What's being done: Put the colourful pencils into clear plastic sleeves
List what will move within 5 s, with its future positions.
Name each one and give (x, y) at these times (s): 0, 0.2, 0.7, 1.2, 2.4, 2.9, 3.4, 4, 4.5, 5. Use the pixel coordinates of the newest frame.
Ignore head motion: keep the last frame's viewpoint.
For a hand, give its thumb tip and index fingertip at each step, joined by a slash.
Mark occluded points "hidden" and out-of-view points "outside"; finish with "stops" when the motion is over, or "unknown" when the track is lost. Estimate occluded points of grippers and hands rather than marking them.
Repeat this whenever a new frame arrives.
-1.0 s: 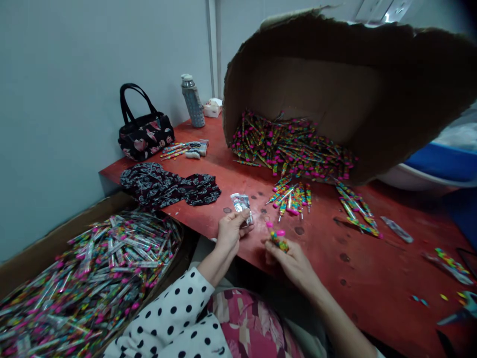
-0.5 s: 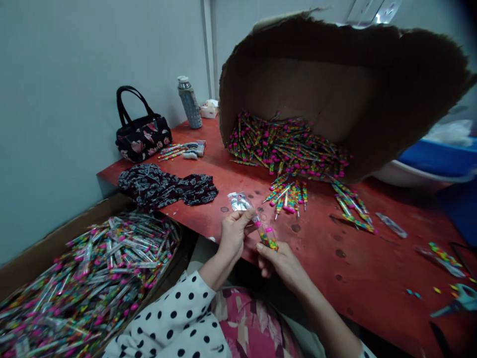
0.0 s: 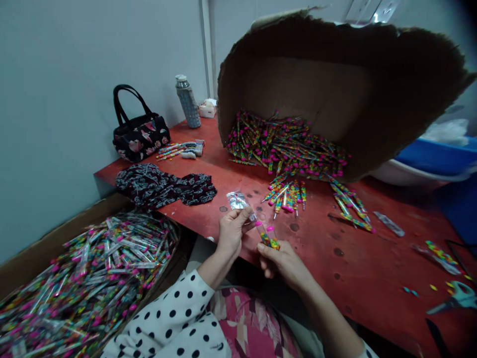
colourful pencil with pink cap: (263, 233) (262, 232) (257, 227) (246, 217) hidden hidden hidden hidden hidden hidden
colourful pencil with pink cap: (274, 240) (273, 239) (275, 238) (275, 234) (275, 204) (267, 225) (261, 232) (257, 233) (223, 209) hidden
clear plastic sleeve: hidden hidden hidden hidden (257, 224) (244, 216) (251, 212) (246, 212) (221, 206) hidden
left hand: (251, 210)/(250, 214) (254, 212)/(254, 216) (256, 220)/(255, 224) (258, 228)/(255, 231) (253, 222)/(256, 216) (249, 211)/(247, 219) (256, 211)/(255, 217) (256, 219)/(251, 219) (226, 213)/(227, 218) (203, 214)/(218, 216)
right hand: (257, 244)/(260, 261) (257, 244)/(259, 260) (260, 241)/(259, 250) (254, 237)/(256, 242) (261, 209)/(266, 205) (265, 229)/(263, 225) (265, 239)/(258, 240) (263, 245)/(264, 243) (258, 239)/(260, 236) (302, 201)/(289, 196)

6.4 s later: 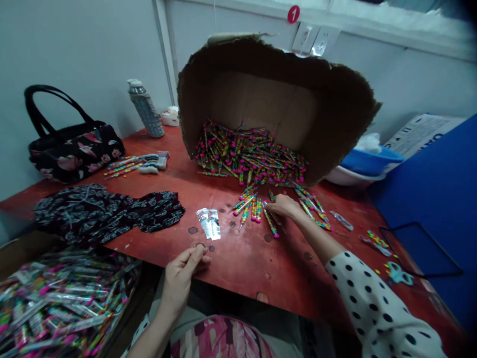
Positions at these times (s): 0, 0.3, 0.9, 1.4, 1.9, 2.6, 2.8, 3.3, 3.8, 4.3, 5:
bunch of colourful pencils: hidden hidden hidden (289, 179) (281, 205) (263, 222) (258, 220) (266, 218) (277, 210) (247, 231) (256, 235)
clear plastic sleeve: hidden hidden hidden hidden hidden hidden hidden hidden (213, 227) (230, 244) (222, 233)
left hand: (201, 250)/(205, 250) (200, 253)/(205, 252) (204, 253)/(206, 254) (207, 255)/(210, 256) (208, 256)/(211, 258) (210, 258)/(213, 260) (203, 251)/(208, 251) (220, 230)/(218, 227) (219, 234)/(221, 226) (228, 257)/(239, 246) (227, 240)/(227, 245)
right hand: (266, 205)/(273, 207) (273, 206)/(275, 207) (283, 201)/(275, 195) (286, 184)/(283, 184) (281, 208)/(281, 207) (267, 216)/(258, 216) (263, 217)/(251, 214) (268, 219)/(268, 215) (268, 222)/(270, 216) (237, 234)/(240, 228) (245, 242)/(248, 236)

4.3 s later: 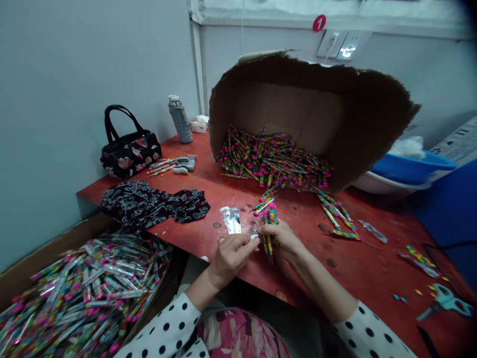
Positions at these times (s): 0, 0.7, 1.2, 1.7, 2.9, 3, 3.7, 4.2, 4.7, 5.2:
bunch of colourful pencils: (269, 227) (278, 232) (270, 254) (275, 251) (266, 251) (268, 249) (286, 235) (264, 212) (278, 224) (274, 224)
clear plastic sleeve: (253, 237) (245, 227) (248, 224) (250, 223) (242, 229) (208, 227) hidden hidden hidden hidden
colourful pencil with pink cap: hidden hidden hidden (264, 244) (243, 232) (211, 230) hidden hidden hidden hidden
clear plastic sleeve: hidden hidden hidden hidden hidden hidden hidden (251, 247) (254, 240) (264, 243)
left hand: (251, 249)/(262, 239) (250, 233)/(250, 238) (252, 227)/(252, 230) (261, 231)/(261, 234) (249, 241)/(247, 242) (209, 236)/(215, 236) (240, 223)/(238, 224) (247, 235)/(248, 226) (262, 257)/(259, 248) (261, 253)/(263, 235)
right hand: (260, 228)/(262, 224) (266, 237)/(269, 232) (255, 262)/(260, 246) (260, 260)/(265, 242) (250, 258)/(255, 251) (255, 254)/(259, 251) (270, 240)/(275, 239) (251, 221)/(254, 216) (266, 232)/(272, 232) (262, 232)/(267, 230)

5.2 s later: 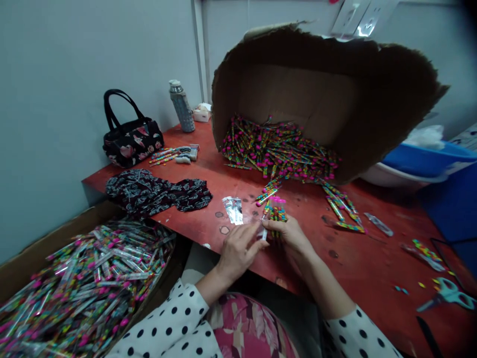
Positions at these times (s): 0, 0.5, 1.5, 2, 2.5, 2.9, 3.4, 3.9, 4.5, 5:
bunch of colourful pencils: (276, 214) (278, 224) (278, 243) (280, 243) (290, 240) (298, 238) (268, 210) (272, 213) (277, 246) (277, 238)
clear plastic sleeve: (265, 232) (247, 220) (255, 213) (252, 219) (156, 216) hidden hidden hidden hidden hidden
colourful pencil with pink cap: hidden hidden (267, 238) (255, 225) (159, 218) hidden hidden hidden hidden hidden
left hand: (262, 241)/(263, 225) (252, 223)/(251, 229) (265, 228)/(266, 227) (263, 230)/(260, 230) (163, 225)/(190, 208) (245, 215)/(242, 214) (252, 231)/(257, 224) (250, 220)/(249, 224) (255, 215)/(253, 219) (257, 223)/(257, 226)
right hand: (263, 222)/(268, 220) (265, 234)/(269, 230) (264, 251)/(268, 244) (261, 249)/(268, 247) unknown

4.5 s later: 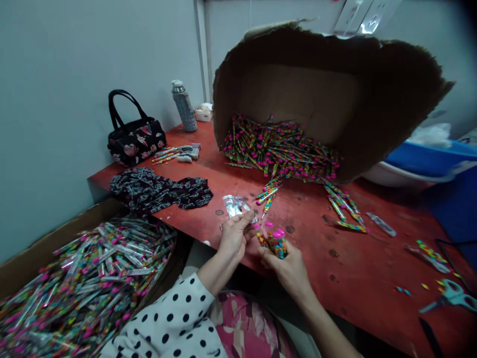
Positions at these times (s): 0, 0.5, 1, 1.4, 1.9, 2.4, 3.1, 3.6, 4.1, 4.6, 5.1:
bunch of colourful pencils: (277, 244) (276, 236) (269, 230) (276, 230) (269, 208) (273, 211) (274, 245) (279, 242) (268, 231) (277, 229) (267, 208)
clear plastic sleeve: (248, 213) (250, 214) (234, 213) hidden hidden hidden hidden hidden hidden hidden hidden
colourful pencil with pink cap: (260, 237) (256, 232) (236, 218) hidden hidden hidden hidden hidden hidden hidden hidden
clear plastic sleeve: hidden hidden hidden hidden (252, 220) (249, 219) (248, 214) (239, 211) (237, 215) hidden hidden
colourful pencil with pink cap: hidden hidden hidden hidden hidden hidden (261, 236) (251, 232) (240, 219) hidden hidden
left hand: (254, 213)/(253, 217) (257, 220)/(256, 223) (235, 225)/(236, 226) (236, 220)/(234, 210) (251, 228)/(255, 219) (252, 221)/(252, 225) (254, 218)/(252, 221) (247, 219)/(248, 223) (250, 229)/(249, 236) (233, 222)/(231, 211) (247, 225)/(252, 216)
right hand: (260, 248)/(263, 244) (260, 246)/(264, 242) (252, 240)/(256, 238) (259, 235)/(264, 236) (256, 215)/(260, 217) (260, 213)/(261, 218) (257, 244)/(259, 254) (257, 247)/(261, 246) (246, 239)/(251, 240) (260, 228)/(262, 236) (254, 213)/(259, 215)

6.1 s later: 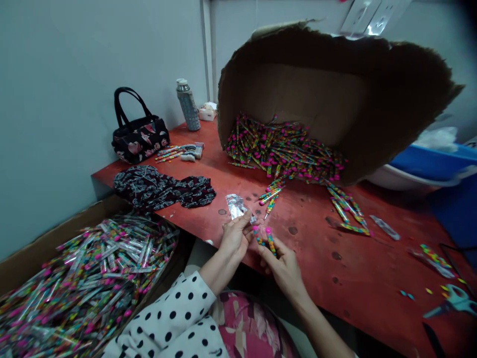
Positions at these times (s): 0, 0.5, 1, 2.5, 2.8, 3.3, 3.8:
bunch of colourful pencils: (270, 241) (277, 240) (279, 238) (277, 241) (284, 241) (284, 238) (283, 232)
colourful pencil with pink cap: (259, 238) (263, 235) (265, 235) (265, 238) (259, 233) (253, 220) hidden
left hand: (251, 212)/(249, 216) (258, 216)/(258, 220) (255, 215)/(256, 219) (264, 225)/(269, 232) (257, 223)/(260, 226) (263, 231)/(264, 238) (189, 223)/(199, 209)
right hand: (260, 247)/(259, 247) (265, 243)/(262, 241) (268, 244)/(263, 240) (265, 244)/(261, 239) (268, 244)/(266, 243) (261, 241)/(264, 243) (269, 232)/(266, 237)

